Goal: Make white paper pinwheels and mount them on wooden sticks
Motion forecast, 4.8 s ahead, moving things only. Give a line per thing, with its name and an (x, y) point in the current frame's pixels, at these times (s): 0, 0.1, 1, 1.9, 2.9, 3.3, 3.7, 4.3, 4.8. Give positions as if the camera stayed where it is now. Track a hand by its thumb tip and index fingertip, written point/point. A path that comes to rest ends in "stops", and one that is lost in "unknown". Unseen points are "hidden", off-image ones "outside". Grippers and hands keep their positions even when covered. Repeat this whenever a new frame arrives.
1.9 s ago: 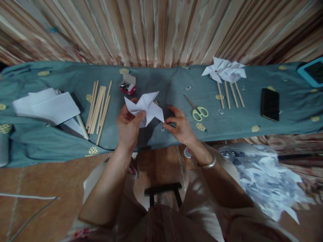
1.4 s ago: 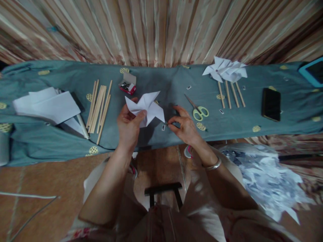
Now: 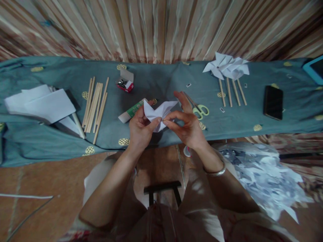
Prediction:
small metal thumbtack: (163, 120) (162, 120) (171, 116) (163, 121) stops
right hand: (164, 122)/(164, 123) (164, 122)/(163, 123) (171, 117)/(171, 118) (163, 122)/(163, 123) (163, 122)/(165, 123) (164, 123)/(165, 123) (164, 122)/(165, 123) (164, 123)/(165, 123) (161, 121)/(164, 122)

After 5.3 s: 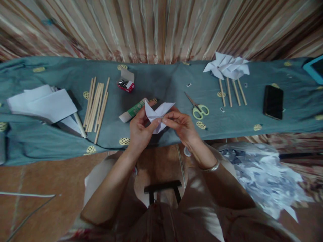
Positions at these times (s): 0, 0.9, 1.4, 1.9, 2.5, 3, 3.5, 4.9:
left hand: (163, 119)/(156, 104) (164, 120)/(156, 104) (163, 120)/(159, 114) stops

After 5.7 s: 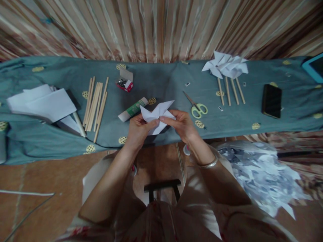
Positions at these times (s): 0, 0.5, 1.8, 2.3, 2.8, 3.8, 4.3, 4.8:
white paper pinwheel: (158, 117) (156, 118) (170, 115) (175, 113) (173, 119) (164, 132) (166, 128) (157, 130)
wooden stick: (101, 118) (101, 118) hidden (101, 114) (101, 116) (154, 132) stops
small metal thumbtack: (159, 118) (158, 119) (171, 116) (176, 114) (174, 119) (167, 134) (168, 128) (160, 131)
left hand: (161, 121)/(157, 116) (160, 119)/(156, 118) (105, 103)/(106, 98) (107, 107)/(107, 104) (105, 109)/(105, 107) (162, 128)/(159, 129) (163, 121)/(160, 121) unknown
right hand: (158, 119)/(160, 118) (157, 119)/(158, 120) (170, 117)/(170, 113) (176, 116)/(174, 112) (174, 120)/(173, 117) (166, 136)/(161, 131) (167, 130)/(163, 124) (162, 133)/(158, 130)

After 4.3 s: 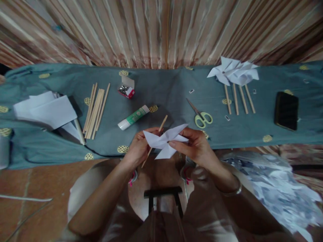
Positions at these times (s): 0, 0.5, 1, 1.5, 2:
white paper pinwheel: (167, 141) (157, 145) (163, 140) (166, 139) (166, 137)
wooden stick: (154, 142) (155, 140) (156, 139) (157, 137) (158, 136)
small metal thumbtack: (168, 142) (160, 145) hidden hidden hidden
right hand: (168, 144)/(163, 136) (161, 148)/(157, 144) (171, 139)/(166, 137) (178, 138)/(171, 133) (178, 138)/(171, 132)

